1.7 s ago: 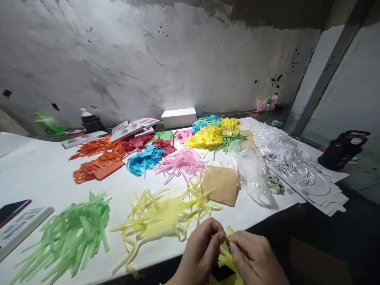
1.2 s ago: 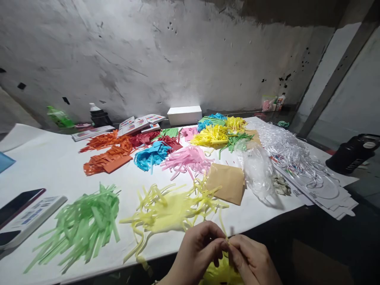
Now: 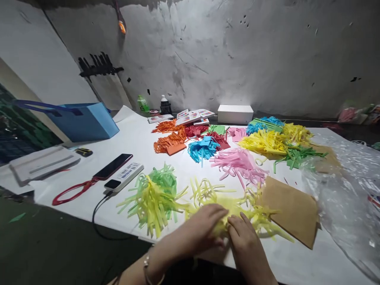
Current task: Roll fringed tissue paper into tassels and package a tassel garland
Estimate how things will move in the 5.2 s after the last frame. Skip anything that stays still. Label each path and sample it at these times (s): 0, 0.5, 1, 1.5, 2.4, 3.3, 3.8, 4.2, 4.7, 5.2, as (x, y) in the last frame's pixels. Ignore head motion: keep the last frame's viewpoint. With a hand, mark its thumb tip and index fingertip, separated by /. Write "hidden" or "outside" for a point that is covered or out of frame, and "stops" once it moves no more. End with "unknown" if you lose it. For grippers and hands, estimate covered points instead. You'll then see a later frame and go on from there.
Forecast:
yellow tissue paper tassel: (229, 214) (229, 229) (228, 227) (226, 223) (233, 238) (230, 237) (228, 238) (231, 243) (231, 250) (233, 258)
left hand: (220, 236)/(225, 209) (220, 246)/(228, 217) (214, 225)/(217, 232) (214, 213)/(217, 217) (224, 240)/(225, 249) (224, 245)/(226, 246) (222, 237)/(224, 244) (219, 237)/(221, 245) (227, 254)/(226, 258) (221, 253)/(222, 262)
right hand: (233, 230)/(224, 226) (245, 252)/(237, 244) (245, 234)/(240, 234) (237, 232)/(231, 227) (246, 253)/(237, 245) (234, 243)/(233, 243) (236, 241)/(229, 243) (247, 250)/(239, 247) (239, 259)/(233, 253) (247, 257)/(241, 266)

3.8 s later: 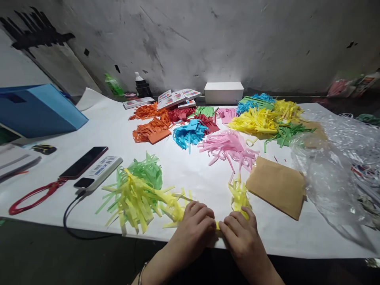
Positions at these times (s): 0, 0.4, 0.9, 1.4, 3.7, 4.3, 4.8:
yellow tissue paper tassel: (217, 225) (220, 229) (220, 236) (222, 244) hidden hidden outside
left hand: (212, 223)/(214, 230) (208, 225)/(211, 231) (217, 239)/(216, 243) (211, 240)/(212, 248) (314, 190)/(318, 197) (336, 196)/(330, 198) (317, 268)/(302, 260)
right hand: (225, 227)/(219, 229) (236, 233)/(229, 232) (229, 243)/(223, 238) (236, 241)/(231, 249) unknown

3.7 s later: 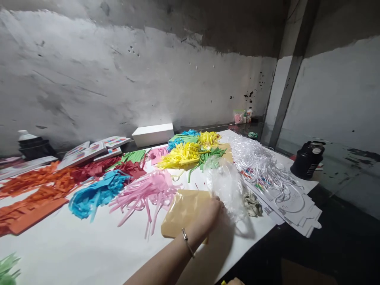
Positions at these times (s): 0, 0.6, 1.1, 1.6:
left hand: (221, 208)/(224, 214) (222, 210)/(223, 213) outside outside

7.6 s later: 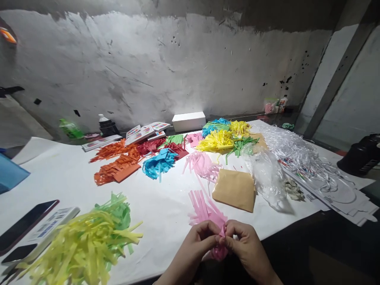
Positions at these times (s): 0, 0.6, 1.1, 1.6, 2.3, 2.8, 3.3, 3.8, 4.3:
folded stack of pink fringed tissue: (214, 226) (217, 239) (216, 243) (209, 239) (189, 204) (186, 156) (188, 164) stops
pink fringed tissue sheet: hidden hidden hidden hidden (235, 232) (230, 232) (224, 231) (210, 235) (216, 234)
left hand: (225, 238)/(220, 242) (217, 233)/(221, 229) (202, 237)/(214, 229) (195, 228)/(200, 218) (180, 191)/(180, 196) (183, 149)/(184, 148) (218, 227)/(220, 236) (193, 200)/(197, 225) (205, 212)/(215, 228)
right hand: (219, 237)/(228, 248) (234, 229)/(222, 224) (226, 230)/(227, 240) (223, 243)/(227, 240) (247, 226)/(246, 226) unknown

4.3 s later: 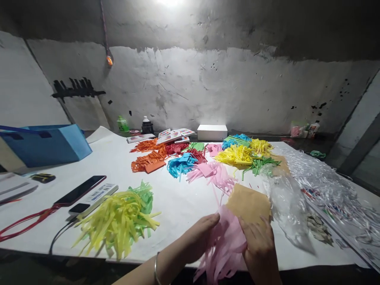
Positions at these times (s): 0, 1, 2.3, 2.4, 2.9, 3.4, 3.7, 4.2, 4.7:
pink fringed tissue sheet: (227, 241) (206, 240) (218, 233) (218, 232) (214, 230) (213, 240) (212, 238) (212, 245) (214, 257)
left hand: (222, 215)/(227, 236) (188, 245)/(189, 221) (205, 229)/(204, 238) (205, 228)/(205, 238) (203, 224)/(205, 228) (205, 240)/(208, 247) (199, 234)/(199, 244) (205, 256)/(207, 252) (201, 251)/(201, 260)
right hand: (250, 238)/(235, 221) (226, 253)/(212, 239) (250, 226)/(248, 225) (260, 228)/(257, 225) (221, 237)/(215, 229) (228, 245)/(219, 242) (227, 235)/(224, 242) (219, 251)/(215, 241) (229, 258)/(226, 263)

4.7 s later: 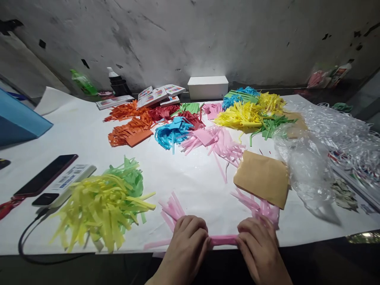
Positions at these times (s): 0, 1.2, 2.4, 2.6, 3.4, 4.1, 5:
pink fringed tissue sheet: (223, 239) (222, 243) hidden hidden (331, 275) outside outside
left hand: (208, 234)/(209, 243) (211, 237)/(215, 242) (319, 227)/(313, 235) (303, 176)/(309, 184) (343, 253)/(313, 230) (278, 273)/(263, 258) (257, 274)/(265, 273)
right hand: (242, 238)/(238, 244) (235, 250)/(226, 242) unknown

